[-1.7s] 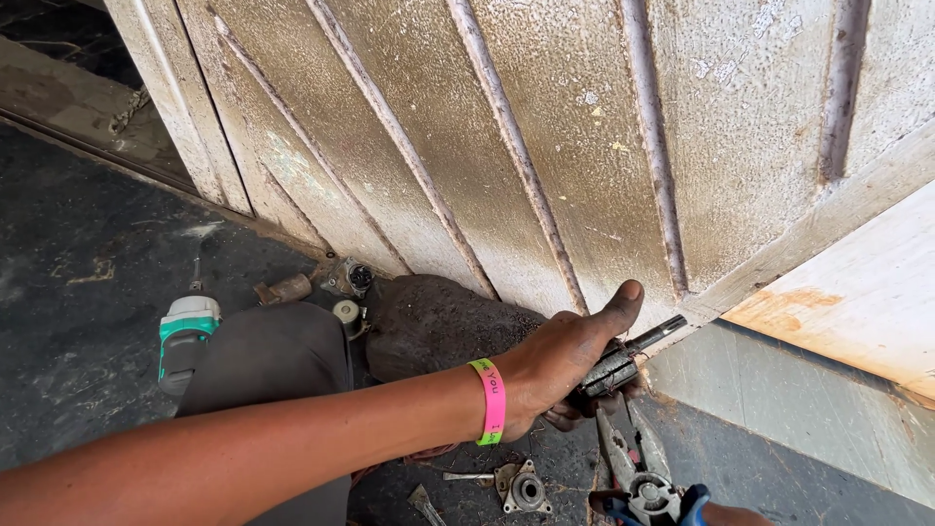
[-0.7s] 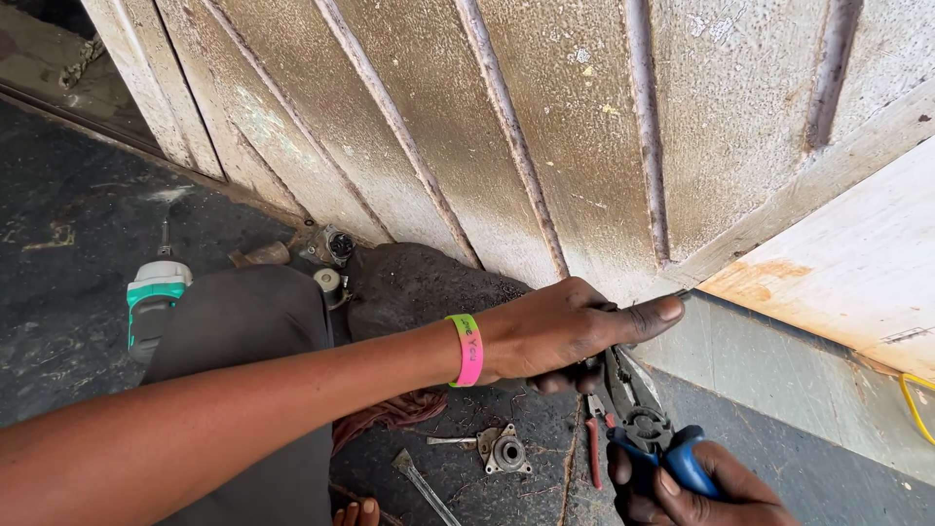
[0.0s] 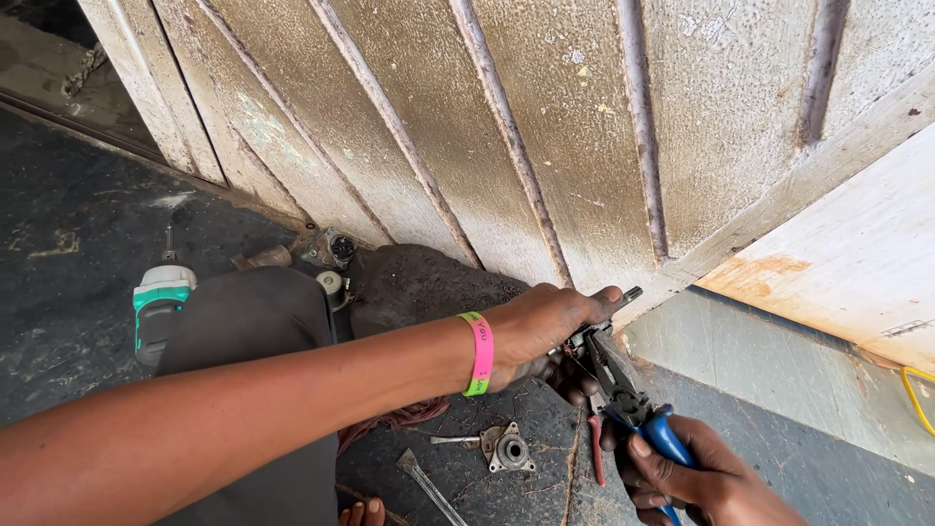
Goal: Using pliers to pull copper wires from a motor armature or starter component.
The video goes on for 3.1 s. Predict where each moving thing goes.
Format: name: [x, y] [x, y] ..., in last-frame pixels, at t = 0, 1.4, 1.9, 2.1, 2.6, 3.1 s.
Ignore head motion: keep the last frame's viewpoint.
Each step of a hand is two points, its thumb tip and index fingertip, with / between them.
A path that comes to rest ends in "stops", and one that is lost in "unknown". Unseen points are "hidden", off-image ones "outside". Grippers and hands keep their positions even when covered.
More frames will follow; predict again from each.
motor armature with copper windings: [581, 336] [590, 343] [561, 358] [560, 354] [566, 308] [591, 241]
blue-handled pliers: [633, 411] [647, 413] [626, 426] [629, 424] [623, 392] [628, 294]
left hand: [620, 299]/[613, 338] [640, 311]/[616, 348] [625, 268]/[596, 307] [637, 273]/[593, 300] [601, 251]/[576, 256] [552, 209]/[559, 209]
right hand: [632, 434]/[628, 442] [644, 438]/[662, 442] [614, 459]/[623, 463] [611, 453]/[623, 463] [604, 405]/[616, 426] [611, 307]/[623, 322]

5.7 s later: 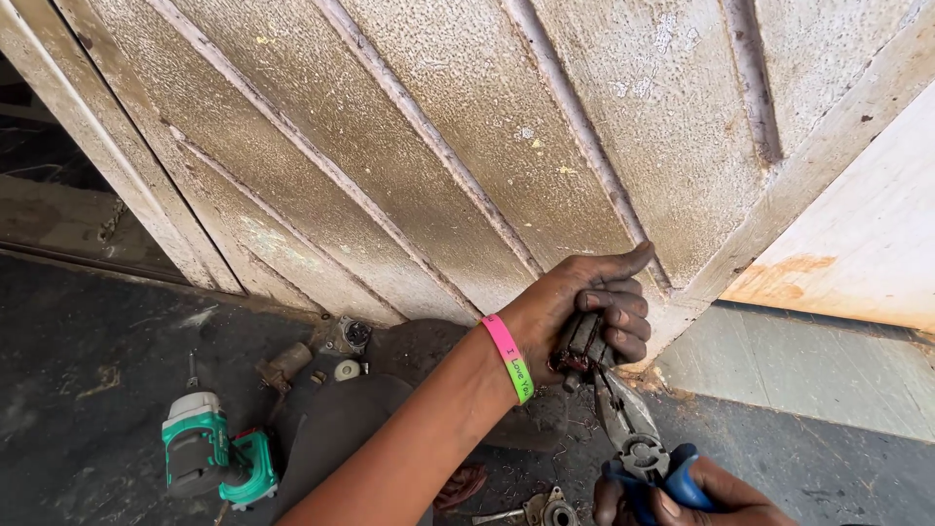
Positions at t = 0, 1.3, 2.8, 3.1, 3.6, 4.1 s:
motor armature with copper windings: [587, 340] [587, 280] [519, 301] [526, 326] [596, 343] [695, 315]
blue-handled pliers: [643, 456] [640, 366] [611, 430] [589, 438] [683, 349] [823, 343]
left hand: [647, 236]/[584, 278] [544, 199]/[548, 228] [498, 173]/[476, 250] [512, 183]/[486, 264] [578, 208]/[552, 277] [693, 274]/[708, 291]
right hand: [652, 487]/[630, 487] [621, 381]/[631, 411] [594, 451]/[593, 462] [570, 451]/[569, 479] [621, 374]/[618, 361] [675, 350]/[733, 355]

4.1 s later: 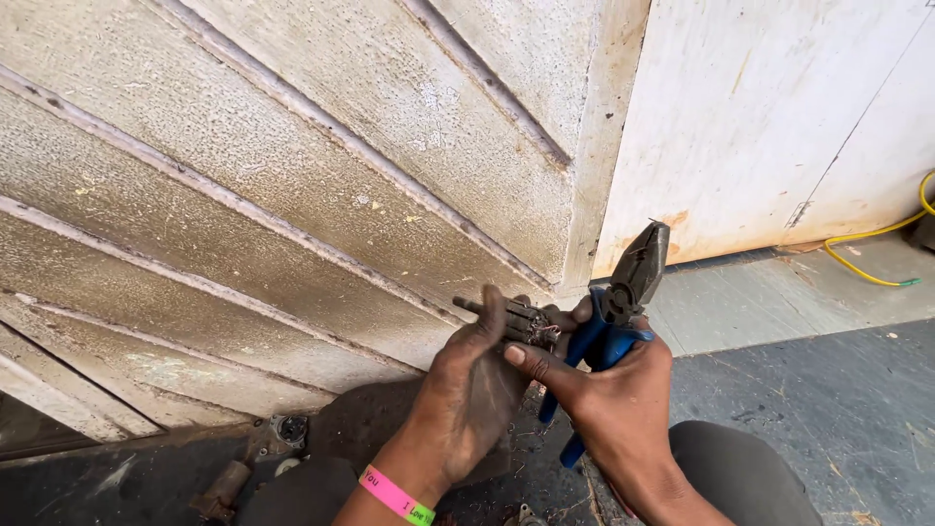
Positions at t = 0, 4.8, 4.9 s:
motor armature with copper windings: [519, 320] [440, 307] [438, 308]
blue-handled pliers: [617, 310] [534, 442] [535, 442]
left hand: [488, 292]/[530, 295] [403, 294]/[461, 289] [401, 294]/[454, 292]
right hand: [516, 354]/[563, 342] [562, 516]/[554, 500] [565, 511]/[558, 496]

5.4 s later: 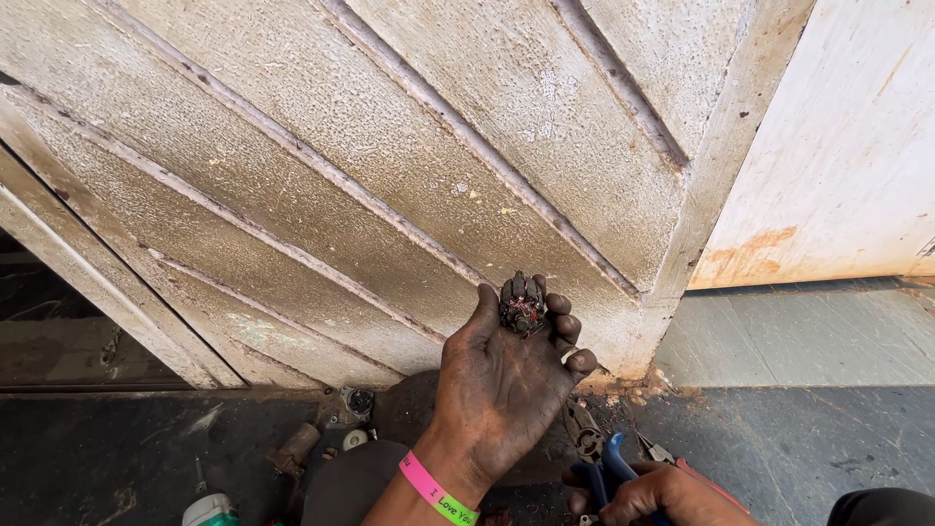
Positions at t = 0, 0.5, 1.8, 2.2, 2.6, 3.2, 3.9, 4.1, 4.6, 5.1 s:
motor armature with copper windings: [522, 302] [516, 300] [533, 318] [536, 317] [538, 314] [539, 312] [540, 310] [550, 319] [592, 339] [592, 337]
blue-handled pliers: [593, 450] [621, 398] [591, 416] [592, 411] [605, 408] [605, 416] [639, 361] [662, 349] [677, 328] [664, 328]
left hand: [483, 287]/[536, 289] [481, 275]/[545, 275] [508, 283]/[563, 300] [508, 285]/[572, 293] [509, 280]/[570, 289] [508, 275]/[564, 273] [514, 278]/[580, 287] [523, 283]/[585, 286] [578, 315]/[608, 314] [613, 348]/[609, 316]
right hand: [624, 522]/[608, 490] [647, 483]/[631, 440] [623, 466]/[561, 446] [635, 446]/[561, 441] [663, 449]/[632, 437] [644, 454]/[565, 454] [658, 398]/[605, 393] [650, 406]/[639, 412] [624, 385]/[638, 382] [633, 381]/[632, 387]

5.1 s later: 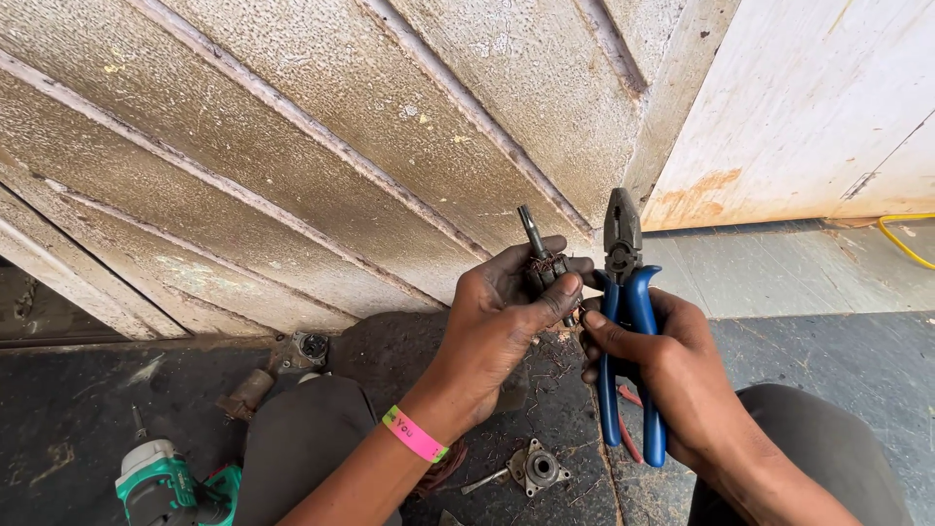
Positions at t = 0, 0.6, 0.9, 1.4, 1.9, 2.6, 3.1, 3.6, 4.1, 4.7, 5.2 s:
motor armature with copper windings: [552, 276] [538, 290] [542, 291] [534, 295] [516, 298] [514, 307] [527, 286] [523, 296] [530, 296] [542, 288] [545, 283]
blue-handled pliers: [624, 266] [594, 297] [588, 301] [590, 293] [577, 289] [571, 281] [604, 269] [600, 265] [595, 276] [633, 281] [669, 281]
left hand: [575, 284]/[570, 254] [570, 299]/[563, 283] [574, 299]/[568, 283] [561, 292]/[555, 292] [537, 295]/[532, 295] [517, 283]/[525, 295] [511, 289]/[518, 289] [531, 292]/[533, 281] [535, 297]/[535, 279] [537, 293]/[543, 280] [557, 311]/[557, 270]
right hand: [592, 319]/[591, 326] [571, 326]/[570, 340] [564, 330]/[562, 341] [551, 346]/[564, 346] [531, 348]/[552, 350] [537, 338]/[556, 341] [558, 320]/[574, 308] [558, 329]/[575, 319] [558, 329]/[577, 313] [578, 324]/[590, 272] [593, 306]/[628, 259]

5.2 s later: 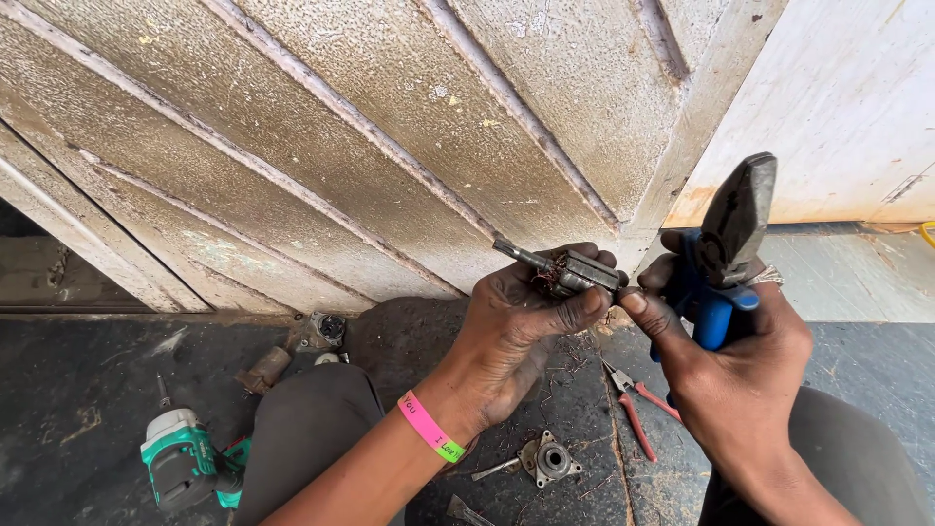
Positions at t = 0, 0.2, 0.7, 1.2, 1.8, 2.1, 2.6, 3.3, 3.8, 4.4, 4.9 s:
motor armature with copper windings: [581, 275] [581, 275] [583, 272] [558, 259] [547, 273] [565, 288] [554, 279] [559, 290] [560, 283] [518, 258] [547, 262]
blue-handled pliers: [716, 278] [705, 240] [669, 272] [658, 275] [607, 361] [608, 362] [618, 363] [607, 377] [606, 369] [707, 292] [634, 367]
left hand: [595, 304]/[594, 262] [598, 313]/[589, 254] [569, 280]/[582, 272] [561, 261]/[562, 248] [533, 247]/[547, 276] [535, 244]/[568, 306] [517, 229]/[565, 299] [539, 230]/[593, 278] [546, 248]/[587, 268] [498, 241]/[526, 260] [552, 286]/[565, 248]
right hand: [630, 301]/[671, 252] [651, 277]/[646, 259] [637, 288]/[635, 299] [633, 300]/[620, 307] [634, 413]/[560, 405] [634, 392]/[557, 411] [657, 404]/[560, 413] [624, 403]/[575, 437] [607, 407]/[599, 423] [685, 298]/[683, 336] [636, 392]/[603, 415]

